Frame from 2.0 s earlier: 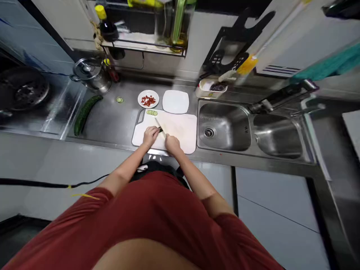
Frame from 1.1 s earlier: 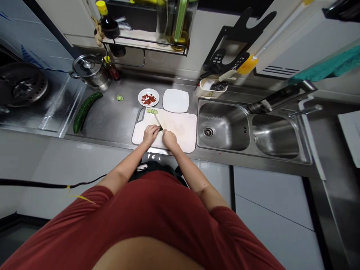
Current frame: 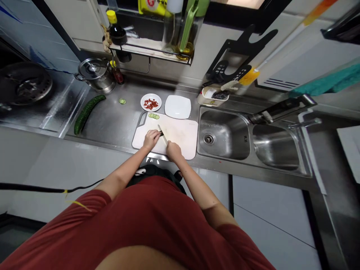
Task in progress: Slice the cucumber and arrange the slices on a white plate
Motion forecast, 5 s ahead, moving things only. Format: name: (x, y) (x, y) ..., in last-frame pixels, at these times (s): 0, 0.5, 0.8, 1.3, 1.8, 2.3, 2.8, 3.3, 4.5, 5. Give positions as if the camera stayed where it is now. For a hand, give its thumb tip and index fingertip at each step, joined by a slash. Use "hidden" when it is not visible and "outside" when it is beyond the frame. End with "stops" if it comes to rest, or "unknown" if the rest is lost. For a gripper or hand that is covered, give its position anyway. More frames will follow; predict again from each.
kitchen cleaver: (163, 134) (162, 132) (161, 131) (162, 133) (160, 129) (161, 131) (160, 129) (162, 132) (159, 127) (163, 134)
right hand: (170, 145)/(168, 145) (169, 144)/(167, 144) (168, 143)/(166, 143) (169, 145)/(167, 145) (167, 140)/(165, 139) (169, 144)/(167, 144) (168, 141)/(165, 140) (170, 144)/(168, 144) (166, 139)/(164, 138) (170, 146)/(169, 145)

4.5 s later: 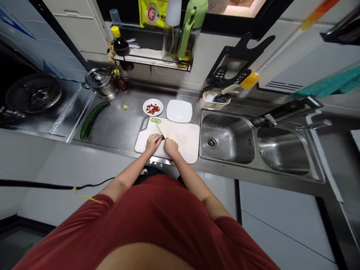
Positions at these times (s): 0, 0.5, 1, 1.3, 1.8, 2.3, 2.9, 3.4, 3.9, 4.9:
kitchen cleaver: (160, 131) (165, 138) (167, 142) (169, 141) (171, 138) (175, 142) (177, 141) stops
thin cucumber slice: hidden hidden hidden hidden (172, 135) (171, 134) (163, 128) (160, 121) stops
left hand: (161, 139)/(163, 137) (161, 139)/(163, 137) (161, 139)/(163, 137) (161, 138)/(163, 136) (158, 134)/(158, 131) (170, 134)/(171, 129) (163, 129)/(162, 128) (158, 122)/(160, 120) (159, 122)/(160, 121) (155, 131)/(155, 129)
right hand: (168, 143)/(166, 142) (172, 150)/(170, 150) (174, 154)/(173, 153) (174, 153)/(174, 153) (177, 152)/(178, 144) (180, 153)/(179, 143) (182, 155)/(184, 146) (184, 155)/(186, 147) (184, 154)/(186, 146) (181, 152)/(182, 150)

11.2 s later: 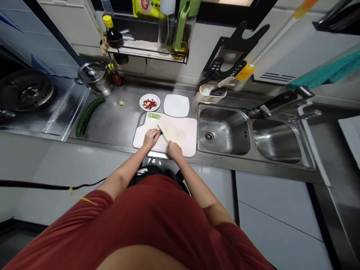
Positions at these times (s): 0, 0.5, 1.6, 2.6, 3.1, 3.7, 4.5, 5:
kitchen cleaver: (163, 134) (159, 128) (165, 138) (168, 141) (171, 137) (176, 143) (182, 137) (183, 137)
thin cucumber slice: hidden hidden hidden hidden (174, 137) (173, 136) (160, 122) (161, 118)
left hand: (159, 134)/(161, 133) (159, 134)/(161, 133) (159, 134)/(161, 133) (159, 133)/(160, 132) (159, 133)/(159, 131) (174, 137)/(175, 134) (159, 122)/(158, 120) (159, 117)/(160, 115)
right hand: (170, 146)/(169, 146) (167, 140)/(165, 139) (173, 150)/(171, 149) (175, 153)/(174, 152) (177, 152)/(179, 145) (177, 153)/(180, 145) (185, 150)/(186, 147) (186, 150)/(186, 149)

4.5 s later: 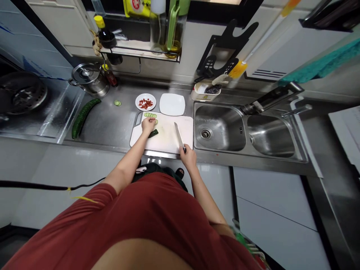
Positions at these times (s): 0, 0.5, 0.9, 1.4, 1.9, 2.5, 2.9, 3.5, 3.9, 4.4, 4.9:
kitchen cleaver: (178, 135) (179, 135) (179, 135) (178, 135) (174, 134) (168, 134) (161, 133) (160, 133) (161, 135) (161, 135) (158, 130)
left hand: (155, 121)/(155, 119) (156, 117)/(156, 115) (155, 116)/(156, 115) (154, 116)/(155, 116) (151, 126)/(151, 126) (154, 132)/(154, 131) stops
right hand: (181, 148)/(182, 145) (182, 148)/(183, 147) (182, 147)/(183, 146) (181, 147)/(182, 146) (177, 147)/(177, 148) (172, 145)/(173, 145) (167, 143)/(168, 143) (166, 144)/(166, 143) (168, 146)/(167, 146) (168, 146)/(168, 145) (165, 140)/(164, 140)

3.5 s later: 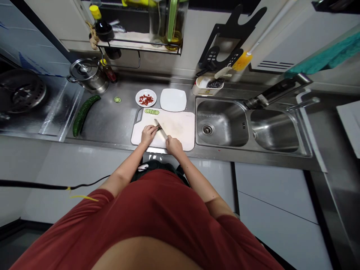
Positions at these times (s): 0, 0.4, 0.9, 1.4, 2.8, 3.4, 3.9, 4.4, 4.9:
kitchen cleaver: (161, 129) (162, 132) (162, 132) (159, 127) (158, 125) (156, 123) (159, 128) (156, 123) (157, 124)
right hand: (167, 140)/(168, 139) (169, 143)/(169, 143) (170, 142)/(169, 142) (166, 137)/(165, 137) (165, 135)/(164, 135) (163, 133)/(161, 133) (167, 139)/(165, 139) (165, 135)/(163, 135) (165, 136)/(163, 136)

